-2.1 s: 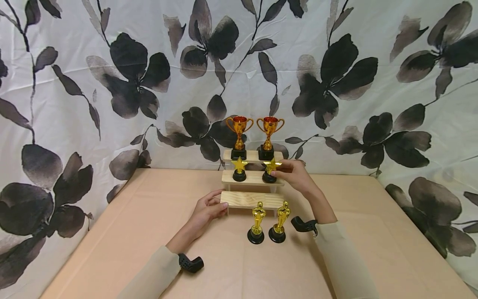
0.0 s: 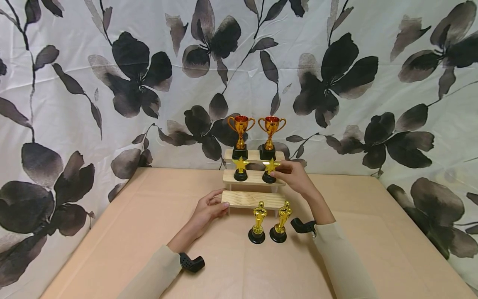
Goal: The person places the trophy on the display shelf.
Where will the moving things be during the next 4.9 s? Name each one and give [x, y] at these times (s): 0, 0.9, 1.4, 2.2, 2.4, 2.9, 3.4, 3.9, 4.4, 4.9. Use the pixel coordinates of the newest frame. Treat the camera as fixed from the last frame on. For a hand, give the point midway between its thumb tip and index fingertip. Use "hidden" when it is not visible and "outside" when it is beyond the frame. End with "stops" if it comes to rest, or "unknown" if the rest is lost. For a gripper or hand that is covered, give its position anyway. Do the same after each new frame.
right hand: [277, 173] [276, 174] [278, 174] [294, 181] [298, 186] [299, 203] [294, 213] [288, 222] [282, 227] [282, 230]

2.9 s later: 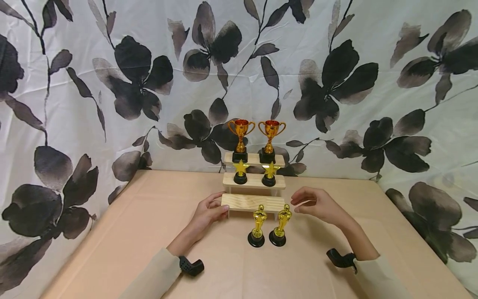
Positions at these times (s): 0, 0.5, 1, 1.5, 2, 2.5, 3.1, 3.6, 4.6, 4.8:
gold figure statuette: [282, 225] [282, 225] [282, 225] [281, 225] [281, 225] [279, 221] [279, 219] [278, 215] [279, 207] [280, 206]
right hand: [299, 205] [294, 215] [287, 224] [282, 229] [282, 231] [279, 228] [279, 227] [279, 225] [280, 217] [280, 215]

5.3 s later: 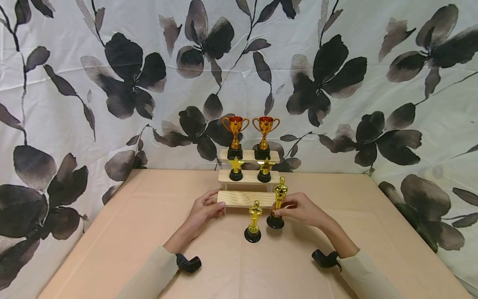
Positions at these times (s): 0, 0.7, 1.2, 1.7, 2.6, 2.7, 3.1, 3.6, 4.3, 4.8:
gold figure statuette: [279, 202] [280, 199] [281, 195] [281, 190] [277, 186] [277, 185] [276, 182] stops
right hand: [279, 213] [281, 209] [281, 204] [282, 199] [277, 196] [277, 194] [277, 190] [275, 188] stops

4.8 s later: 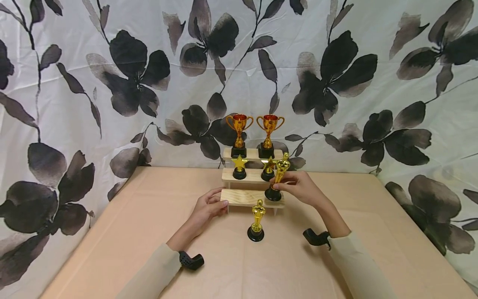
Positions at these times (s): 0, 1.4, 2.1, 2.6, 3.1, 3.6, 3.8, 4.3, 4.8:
gold figure statuette: [279, 177] [274, 182] stops
right hand: [279, 185] [275, 189] [273, 192] [273, 193] [273, 194] [273, 195] [274, 195] [282, 194] [283, 204]

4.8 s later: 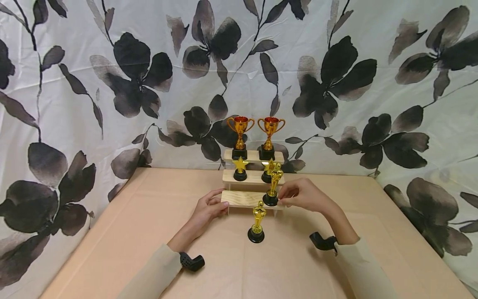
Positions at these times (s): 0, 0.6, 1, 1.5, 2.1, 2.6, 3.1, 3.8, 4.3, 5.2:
gold figure statuette: [258, 222] [258, 222] [258, 222] [258, 221] [254, 219] [252, 217] [251, 214] [252, 211] [253, 207] [254, 201]
right hand: [285, 202] [271, 225] [265, 230] [259, 231] [255, 229] [253, 227] [253, 224] [253, 221] [254, 217] [256, 211]

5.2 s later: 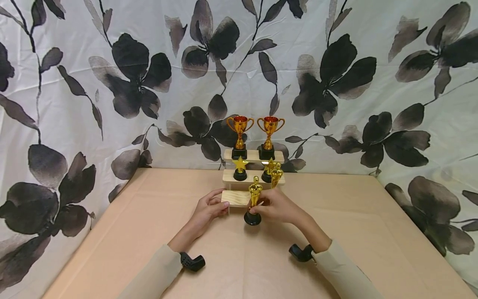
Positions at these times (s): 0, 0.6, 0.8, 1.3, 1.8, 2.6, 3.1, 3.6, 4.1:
gold figure statuette: [254, 200] [251, 196] [251, 194] [249, 190] [246, 188] [245, 184] stops
right hand: [256, 210] [254, 205] [253, 203] [249, 199] [246, 197] [245, 192] stops

